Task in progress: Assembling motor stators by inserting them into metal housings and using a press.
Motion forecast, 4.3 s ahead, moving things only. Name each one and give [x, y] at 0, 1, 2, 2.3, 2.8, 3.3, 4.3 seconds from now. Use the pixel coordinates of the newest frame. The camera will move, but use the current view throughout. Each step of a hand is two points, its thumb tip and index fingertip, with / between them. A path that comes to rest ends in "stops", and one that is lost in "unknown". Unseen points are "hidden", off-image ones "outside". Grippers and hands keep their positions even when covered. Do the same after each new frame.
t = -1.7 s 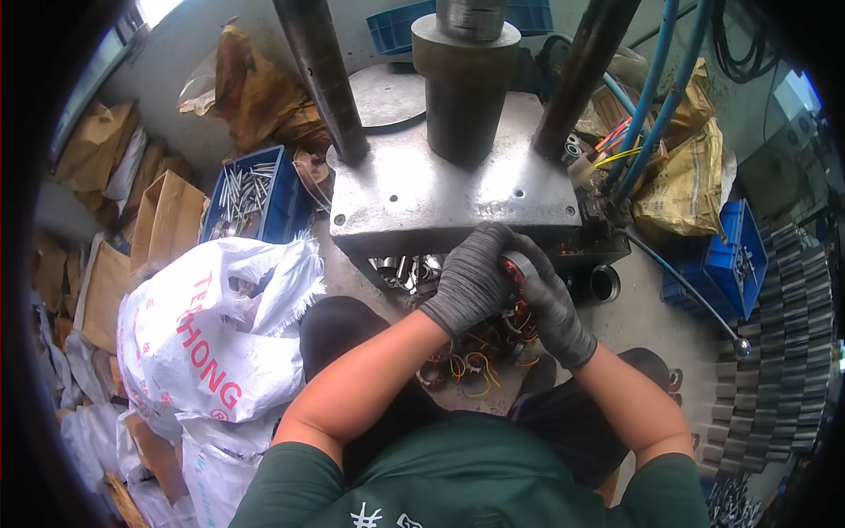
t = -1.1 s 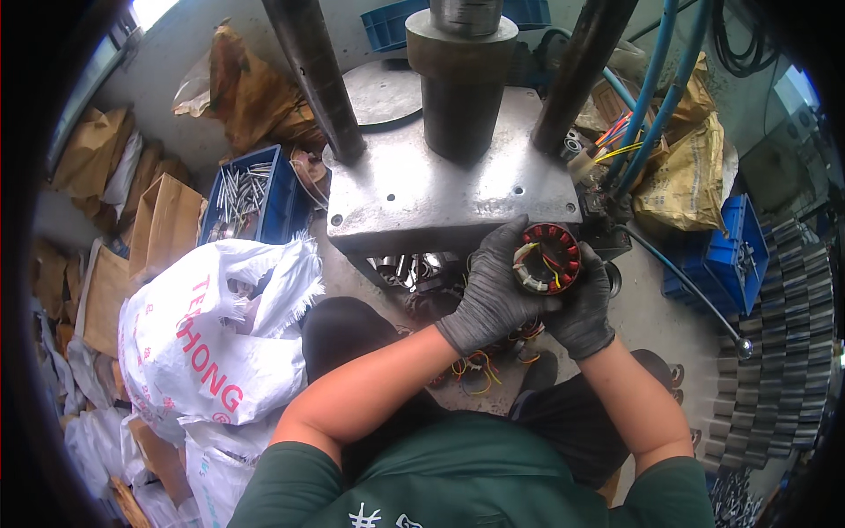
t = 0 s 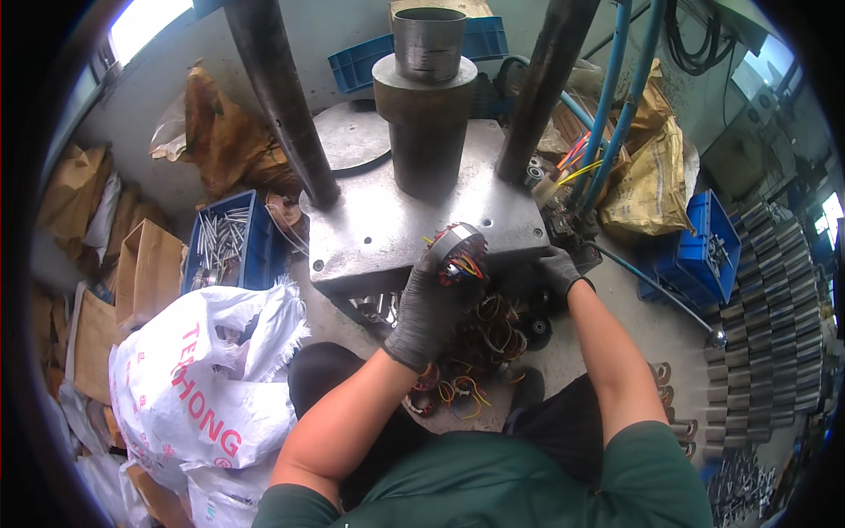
motor stator with red windings: [458, 253] [458, 267] [480, 286] [483, 291] [487, 295] [494, 301] [505, 314]
orange-handled screwdriver: hidden [575, 244] [578, 286] [536, 299] [523, 303] [542, 302] [563, 301]
left hand: [423, 249]/[460, 239] [469, 279]/[466, 247] [497, 324]/[457, 253] [506, 329]/[470, 264] [508, 330]/[470, 267] [507, 341]/[479, 266] [498, 350]/[503, 279]
right hand: [535, 260]/[528, 255] [578, 262]/[578, 240] [588, 308]/[618, 287] [545, 319]/[558, 311] [529, 333]/[530, 323] [553, 321]/[563, 303] [570, 309]/[575, 293]

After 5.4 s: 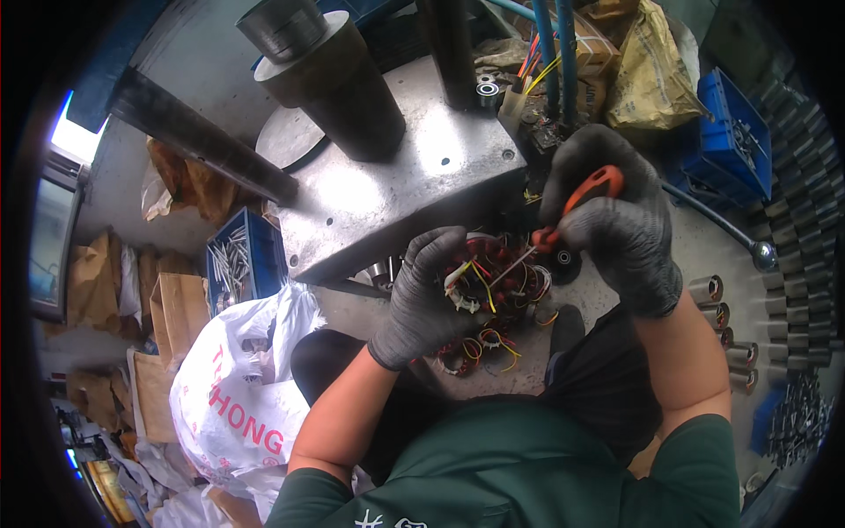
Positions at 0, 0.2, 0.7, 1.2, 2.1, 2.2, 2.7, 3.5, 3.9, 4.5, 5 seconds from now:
motor stator with red windings: [478, 275] [473, 267] [480, 281] [477, 279] [372, 236] [367, 231] [368, 227] [253, 83] outside outside outside
orange-handled screwdriver: [548, 236] [542, 216] [524, 222] [544, 208] [534, 131] [506, 146] [472, 117] [475, 135] stops
left hand: [488, 318]/[462, 232] [488, 315]/[455, 226] [492, 326]/[468, 237] [495, 333]/[464, 233] [396, 255]/[390, 208] [393, 246]/[388, 206] [395, 245]/[388, 206] [335, 107]/[257, 64] outside outside outside/[273, 0]
right hand: [550, 239]/[546, 177] [560, 216]/[558, 149] [534, 219]/[527, 160] [562, 179]/[552, 148] [551, 157]/[540, 139] [535, 174]/[513, 158] [500, 147]/[481, 135] [482, 154]/[476, 135] [465, 188]/[462, 177] [475, 190]/[459, 185] [469, 214]/[465, 207]

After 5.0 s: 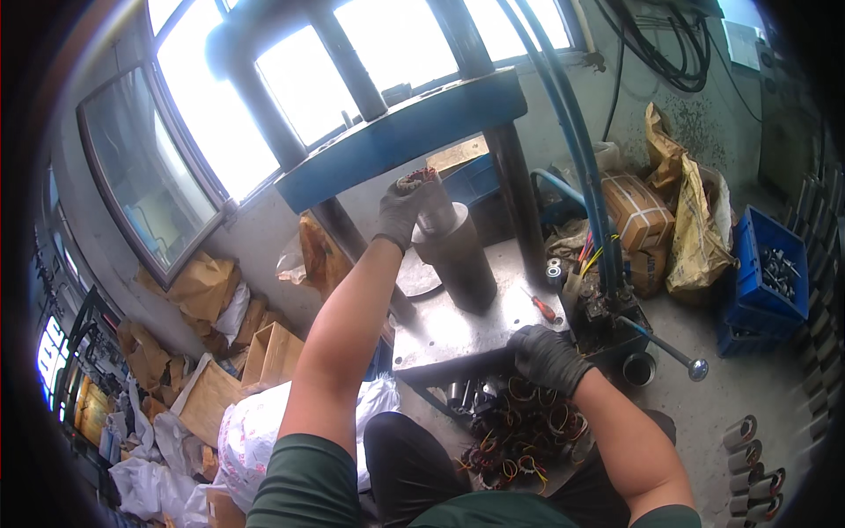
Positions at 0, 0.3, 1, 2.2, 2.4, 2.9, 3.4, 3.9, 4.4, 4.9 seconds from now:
shiny steel cylinder sleeve: hidden hidden hidden [367, 386] [447, 351] [487, 344] [486, 350] [491, 347] [476, 342] [494, 338]
left hand: [431, 183]/[422, 179] [431, 190]/[418, 180] [415, 442]/[412, 438] [369, 414]/[341, 366] [406, 375]/[394, 314] [468, 346]/[489, 332] [458, 340]/[487, 338] [492, 356]/[491, 338] [462, 344]/[482, 332] [469, 345]/[488, 331]
right hand: [521, 356]/[519, 351] [523, 363]/[520, 358] [545, 386]/[542, 365] [503, 367]/[496, 355] [507, 333]/[485, 343] [510, 351]/[495, 350] [500, 363]/[508, 350] [500, 368]/[519, 343] [498, 372]/[507, 330] [509, 363]/[518, 335]

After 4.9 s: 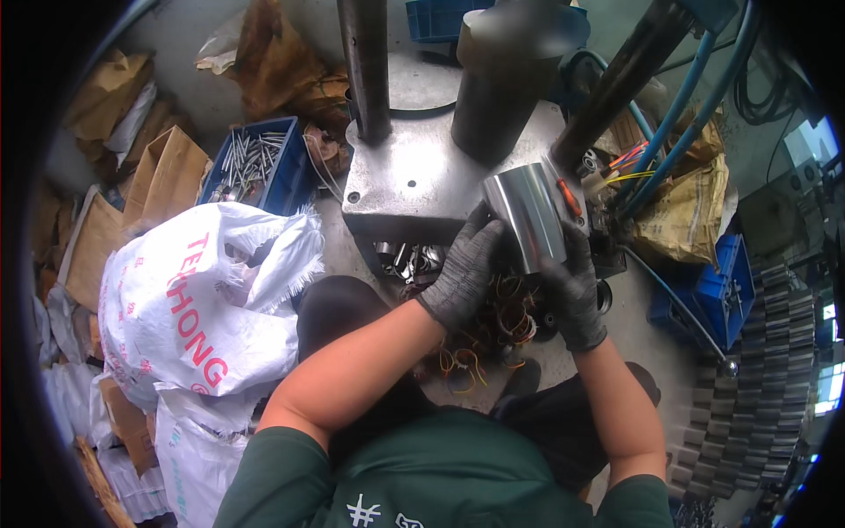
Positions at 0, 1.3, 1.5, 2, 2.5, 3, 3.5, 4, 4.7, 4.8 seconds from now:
shiny steel cylinder sleeve: [529, 218] [471, 191] [474, 188] [498, 197] [572, 193] [621, 119] [578, 90] [621, 146] outside outside
press lever with ball knob: [683, 304] [683, 278] [694, 248] [693, 238] [692, 244] [701, 247] [758, 344] stops
left hand: [505, 217]/[513, 200] [448, 191]/[492, 174] [455, 195]/[494, 180] [527, 246]/[495, 171] [545, 180]/[581, 143] [610, 135]/[633, 58] [590, 99]/[576, 85] [567, 184]/[575, 86] outside outside
right hand: [546, 261]/[550, 224] [735, 313]/[749, 301] [758, 240]/[772, 234] [755, 216]/[772, 216] [750, 219]/[767, 219] [750, 222]/[764, 218] [727, 237]/[763, 197] [673, 190]/[652, 138] [604, 254]/[616, 198] [595, 260]/[605, 209]

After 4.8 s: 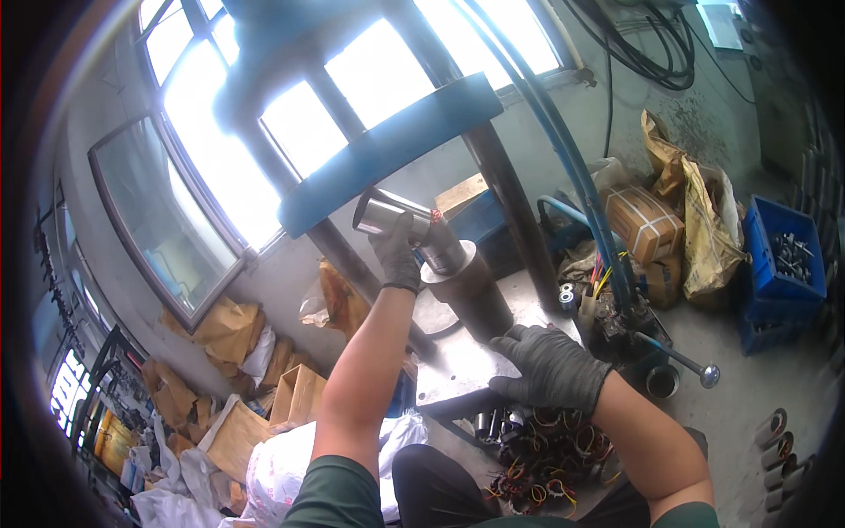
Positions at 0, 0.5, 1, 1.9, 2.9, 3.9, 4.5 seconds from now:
shiny steel cylinder sleeve: [393, 218] [399, 213] [422, 197] [413, 196] [420, 200] [425, 206] [423, 206]
press lever with ball knob: [673, 354] [673, 354] [681, 353] [645, 345] [662, 380] [647, 300] [656, 379]
left hand: [404, 214]/[393, 211] [416, 209]/[395, 209] [418, 194]/[411, 195] [430, 197]/[408, 195] [454, 227]/[428, 218] stops
right hand: [497, 380]/[502, 347] [513, 394]/[517, 367] [690, 364]/[692, 353] [670, 353]/[668, 328] [682, 435]/[692, 432] [665, 228]/[646, 216] [678, 437]/[676, 421]

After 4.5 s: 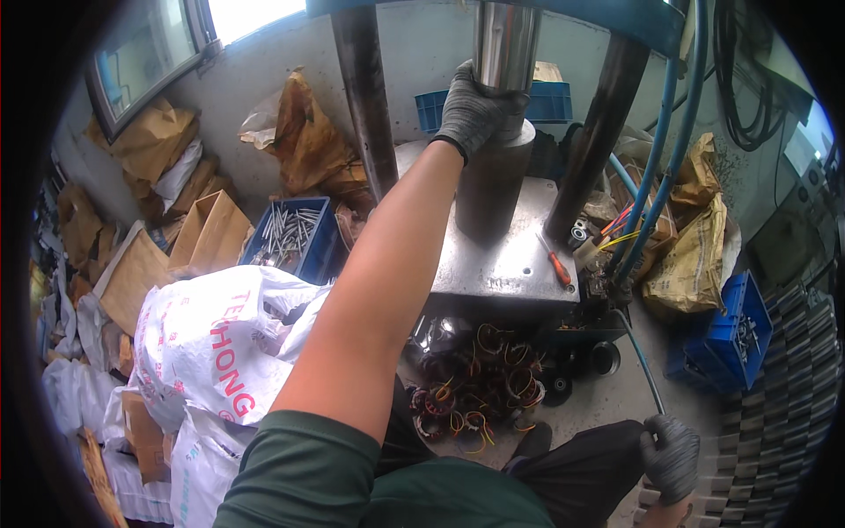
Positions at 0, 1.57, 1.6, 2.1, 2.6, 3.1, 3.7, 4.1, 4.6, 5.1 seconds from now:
shiny steel cylinder sleeve: [506, 51] [504, 80] stops
press lever with ball knob: [647, 372] [651, 368] [652, 367] [651, 365] [653, 365] [651, 361] [653, 364] [653, 359] [653, 364] [661, 357]
left hand: [530, 97]/[498, 69] [525, 97]/[489, 71] [523, 97]/[487, 73] [519, 100]/[486, 78] [522, 104]/[492, 86] stops
right hand: [649, 437]/[651, 421] [655, 437]/[654, 428] [657, 435]/[655, 424] [659, 430]/[655, 419] [661, 428]/[658, 415] [666, 423]/[663, 409] [665, 425]/[661, 415] [664, 427]/[659, 417] [664, 427]/[659, 418] [690, 398]/[685, 389]

